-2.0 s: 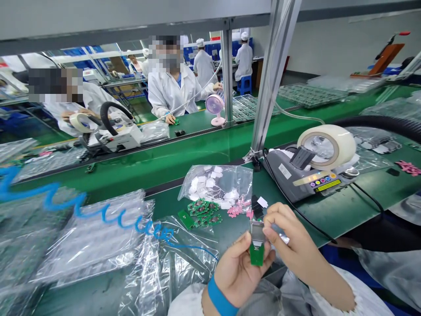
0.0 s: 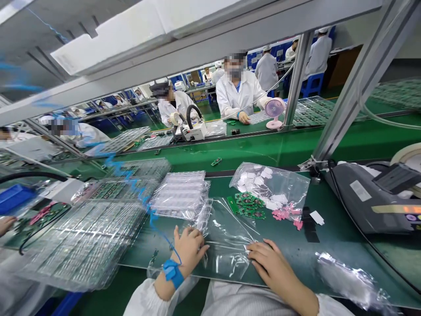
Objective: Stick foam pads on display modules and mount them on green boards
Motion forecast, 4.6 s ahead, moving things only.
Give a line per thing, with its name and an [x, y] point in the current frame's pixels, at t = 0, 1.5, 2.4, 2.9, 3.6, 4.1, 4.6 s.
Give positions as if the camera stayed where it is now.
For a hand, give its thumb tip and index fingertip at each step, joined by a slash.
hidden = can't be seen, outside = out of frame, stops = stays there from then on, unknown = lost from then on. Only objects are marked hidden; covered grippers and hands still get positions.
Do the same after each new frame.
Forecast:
clear plastic display frame: hidden hidden [299, 235] [335, 234] outside outside outside
left hand: [207, 246]/[204, 251] [273, 251]/[271, 248] [306, 234]/[299, 227] [336, 227]/[336, 230] outside outside outside
right hand: [255, 262]/[246, 262] [266, 259]/[259, 251] [304, 242]/[302, 246] [308, 225]/[313, 224] outside outside outside

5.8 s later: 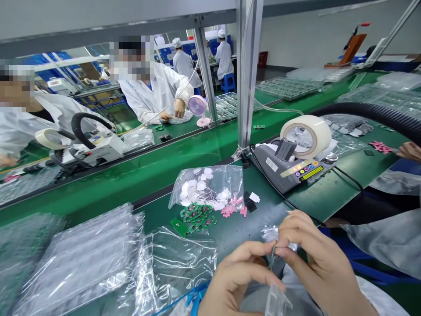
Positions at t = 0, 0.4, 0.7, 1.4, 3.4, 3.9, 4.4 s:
clear plastic display frame: [277, 302] [280, 292] [277, 287] [237, 247] hidden hidden hidden
dark LCD glass panel: [272, 256] [275, 249] [275, 245] [251, 232] hidden hidden [258, 264]
left hand: outside/[287, 292] outside/[288, 283] [284, 308]/[285, 272] [227, 242]/[243, 237] unknown
right hand: [279, 244]/[283, 256] [282, 239]/[284, 251] [281, 239]/[282, 249] [272, 228]/[274, 229] unknown

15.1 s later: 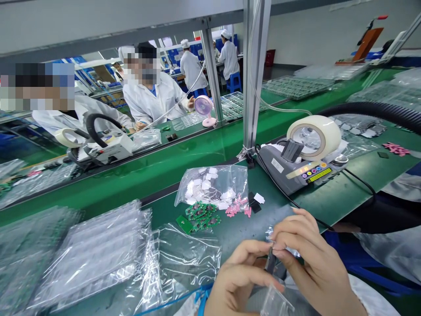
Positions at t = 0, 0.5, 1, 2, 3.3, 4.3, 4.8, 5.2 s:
clear plastic display frame: [276, 304] [275, 285] [272, 286] [265, 287] [242, 266] [240, 251] [244, 252] [237, 234]
dark LCD glass panel: [272, 262] [269, 251] [267, 249] [261, 246] [268, 223] [256, 250] [247, 252] [238, 234]
left hand: outside/[282, 294] [274, 310]/[279, 278] unknown
right hand: [280, 246]/[277, 257] [281, 236]/[272, 243] [296, 258]/[290, 266] [274, 244]/[263, 248] [273, 234]/[270, 221] [264, 268]/[261, 242] [249, 267]/[257, 246] [242, 251]/[246, 231]

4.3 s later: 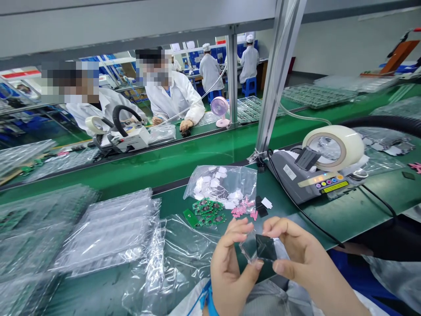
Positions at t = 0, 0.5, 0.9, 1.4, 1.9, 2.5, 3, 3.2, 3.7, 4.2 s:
clear plastic display frame: [249, 247] [252, 248] [246, 232] [230, 242] [208, 250] [234, 251] [241, 254] [243, 254] [237, 248] [232, 245]
dark LCD glass panel: [266, 248] [256, 248] [246, 231] [230, 242] [208, 250] [234, 251] [241, 254] [243, 254] [237, 248] [232, 245]
small pink foam strip: hidden hidden hidden hidden [253, 215] [250, 231] [243, 242] [243, 242] [236, 237] [230, 235]
left hand: [258, 260]/[247, 239] [259, 261]/[250, 250] [247, 238]/[239, 226] [222, 235]/[236, 225] [195, 248]/[213, 235] [226, 242]/[243, 242] [238, 245]/[248, 260] [239, 245]/[249, 257] [232, 240]/[244, 242] [226, 237]/[238, 240]
right hand: [273, 265]/[271, 240] [257, 263]/[266, 244] [249, 248]/[255, 229] [261, 229]/[258, 227] [254, 216]/[258, 217] [255, 230]/[256, 238] [251, 239]/[250, 250] [251, 237]/[251, 250] [263, 203]/[262, 206] [241, 196]/[241, 189]

